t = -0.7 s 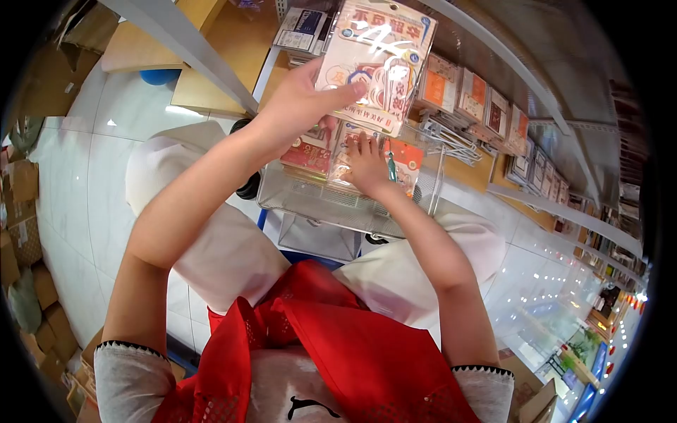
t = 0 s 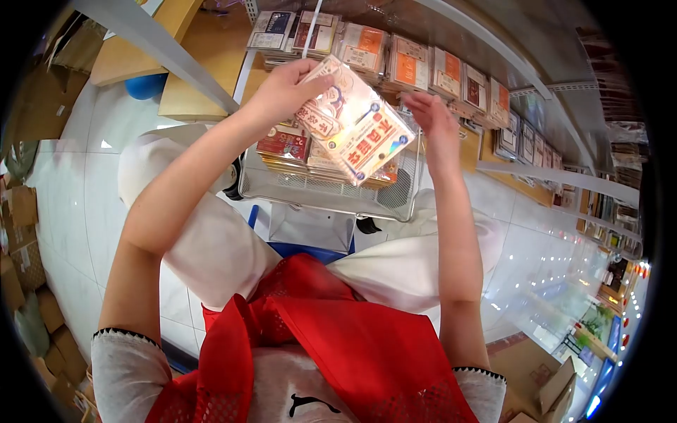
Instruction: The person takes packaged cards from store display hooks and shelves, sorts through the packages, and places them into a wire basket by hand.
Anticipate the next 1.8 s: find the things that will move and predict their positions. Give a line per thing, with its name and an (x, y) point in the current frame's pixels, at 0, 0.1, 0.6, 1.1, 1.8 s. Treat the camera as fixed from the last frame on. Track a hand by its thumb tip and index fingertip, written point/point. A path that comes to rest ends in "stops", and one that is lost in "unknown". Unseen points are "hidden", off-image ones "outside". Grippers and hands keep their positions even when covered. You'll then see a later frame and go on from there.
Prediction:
pale pink illustrated card package: (352, 119) (350, 136) (403, 112) (335, 140) (333, 141)
left hand: (333, 83)/(332, 82) (341, 99)/(337, 94) (341, 74)/(344, 76) (310, 163)/(326, 126) (294, 168)/(308, 122)
right hand: (430, 98)/(410, 94) (412, 106)/(389, 105) (402, 117)/(393, 120) (347, 146)/(353, 138) (328, 161)/(322, 122)

